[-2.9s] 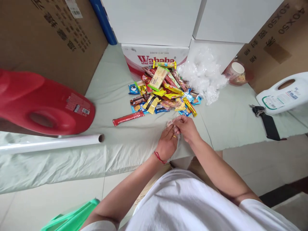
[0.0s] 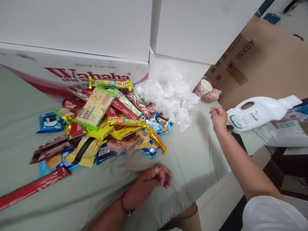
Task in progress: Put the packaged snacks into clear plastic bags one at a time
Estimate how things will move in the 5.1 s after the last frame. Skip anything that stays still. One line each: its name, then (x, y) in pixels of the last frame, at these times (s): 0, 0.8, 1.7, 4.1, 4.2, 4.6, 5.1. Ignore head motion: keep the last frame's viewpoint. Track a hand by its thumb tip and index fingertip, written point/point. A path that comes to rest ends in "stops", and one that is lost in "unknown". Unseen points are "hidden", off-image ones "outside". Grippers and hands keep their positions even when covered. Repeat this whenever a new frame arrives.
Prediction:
clear plastic bag: hidden (177, 165) (171, 165) (158, 191) (161, 190) (144, 192) (150, 183)
left hand: (166, 180)/(161, 187) (162, 179)/(165, 164) (164, 175)/(162, 165) (124, 183)/(127, 178) unknown
right hand: (211, 106)/(210, 107) (191, 171)/(192, 168) (170, 168)/(174, 164) (187, 204)/(186, 200) (196, 205)/(195, 198) (164, 174)/(171, 166) (181, 156)/(180, 146)

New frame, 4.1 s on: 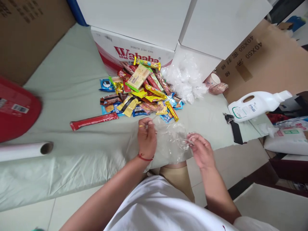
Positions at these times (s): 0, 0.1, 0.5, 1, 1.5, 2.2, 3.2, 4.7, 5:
clear plastic bag: (169, 141) (171, 143) (158, 144) (162, 141) (162, 143) (166, 145) (152, 148) stops
beige cracker packet with green ends: (139, 76) (139, 76) (139, 76) (139, 76) (139, 76) (139, 76) (139, 76) (177, 112) (148, 139)
right hand: (191, 138)/(190, 139) (197, 137)/(196, 139) (177, 125)/(181, 126) (189, 118)/(188, 117) (187, 130)/(183, 125) (136, 152)/(137, 136) (156, 89)/(151, 90) (173, 115)/(172, 107) (156, 144)/(147, 134)

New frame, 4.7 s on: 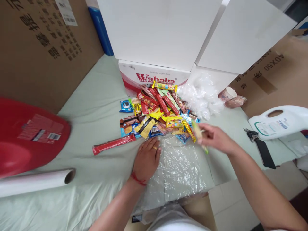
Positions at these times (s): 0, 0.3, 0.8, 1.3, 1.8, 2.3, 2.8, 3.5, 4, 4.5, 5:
clear plastic bag: (174, 172) (174, 172) (174, 172) (174, 172) (174, 172) (174, 172) (174, 172) (174, 172) (174, 172) (174, 172) (164, 180)
beige cracker packet with green ends: (199, 136) (167, 166) (169, 173) (207, 137) (146, 93) (136, 82) (126, 69) (164, 163) (166, 165) (169, 164) (162, 164)
beige cracker packet with green ends: (136, 105) (136, 105) (136, 105) (136, 105) (136, 105) (132, 96) (125, 84) (168, 174) hidden hidden hidden
left hand: (160, 149)/(161, 141) (158, 148)/(160, 142) (150, 150)/(161, 144) (153, 150)/(162, 144) (154, 150)/(161, 144) (155, 149)/(161, 144) (154, 151)/(162, 144) (150, 151)/(160, 146) (150, 150)/(160, 146) (152, 150)/(160, 144) (149, 145)/(158, 141)
right hand: (196, 140)/(192, 128) (177, 172)/(166, 159) (180, 177)/(167, 163) (207, 144)/(204, 133) (152, 104)/(150, 92) (129, 101)/(124, 97) (132, 83)/(125, 70) (167, 171)/(160, 161) (168, 178)/(162, 157) (175, 173)/(169, 158) (167, 175)/(161, 159)

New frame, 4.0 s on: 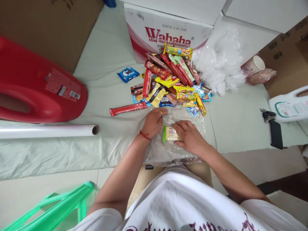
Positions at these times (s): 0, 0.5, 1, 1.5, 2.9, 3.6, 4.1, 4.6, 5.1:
clear plastic bag: (174, 142) (174, 142) (171, 143) (175, 143) (176, 140) (176, 140) (180, 140) (179, 137) (180, 131)
left hand: (160, 118)/(169, 115) (161, 118)/(169, 115) (159, 113)/(167, 110) (146, 113)/(152, 113) (148, 143)/(156, 133) (147, 144)/(154, 132) (150, 156)/(162, 146) (152, 155)/(157, 144) (150, 132)/(154, 132)
right hand: (174, 142)/(170, 125) (181, 140)/(176, 127) (175, 140)/(170, 126) (192, 167)/(190, 153) (179, 141)/(174, 127) (179, 143)/(178, 128) (200, 164)/(200, 156) (205, 135)/(202, 135) (204, 129)/(202, 131)

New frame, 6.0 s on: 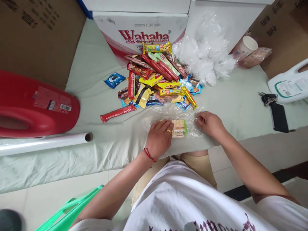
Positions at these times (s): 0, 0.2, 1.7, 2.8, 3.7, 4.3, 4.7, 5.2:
clear plastic bag: (175, 126) (176, 125) (174, 130) (182, 132) (173, 127) (179, 122) (212, 119) (261, 63)
beige cracker packet with green ends: (177, 128) (177, 128) (170, 130) (173, 129) (171, 127) (178, 122) (212, 119) (262, 62)
left hand: (172, 132)/(178, 126) (168, 129)/(172, 123) (153, 125)/(149, 118) (176, 136)/(173, 124) (174, 144)/(181, 132) (170, 130)/(176, 123) (199, 128)/(199, 126) (202, 114)/(204, 112)
right hand: (197, 121)/(196, 121) (186, 109)/(185, 103) (171, 148)/(161, 144) (195, 132)/(197, 133) (170, 149)/(165, 139) (189, 150)/(183, 147) (203, 129)/(197, 122) (258, 63)/(260, 70)

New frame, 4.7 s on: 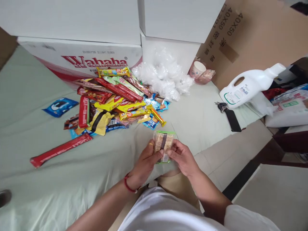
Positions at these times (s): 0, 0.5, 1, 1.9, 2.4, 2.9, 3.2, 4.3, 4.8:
clear plastic bag: (164, 145) (205, 82) (205, 66) (199, 67) (199, 67) (199, 67) (199, 67) (199, 67) hidden
beige cracker packet with green ends: (164, 145) (205, 82) (205, 66) (199, 67) (199, 67) (199, 67) (199, 67) (199, 67) hidden
crumpled clear plastic bag: hidden hidden hidden (174, 115) (163, 126) (165, 128) (170, 125) (170, 127) (160, 131)
left hand: (164, 149)/(165, 146) (168, 131)/(171, 128) (169, 134)/(174, 134) (164, 128)/(164, 129) (163, 127)/(163, 129) (165, 129)/(162, 131) (157, 128)/(155, 130) (145, 126)/(144, 126) (151, 124)/(149, 125)
right hand: (167, 151)/(164, 142) (206, 82)/(209, 87) (202, 68)/(205, 71) (176, 111)/(178, 111) (171, 130)/(172, 130) (167, 132)/(168, 132) (183, 127)/(186, 130) (191, 129)/(194, 131) (168, 136)/(172, 123)

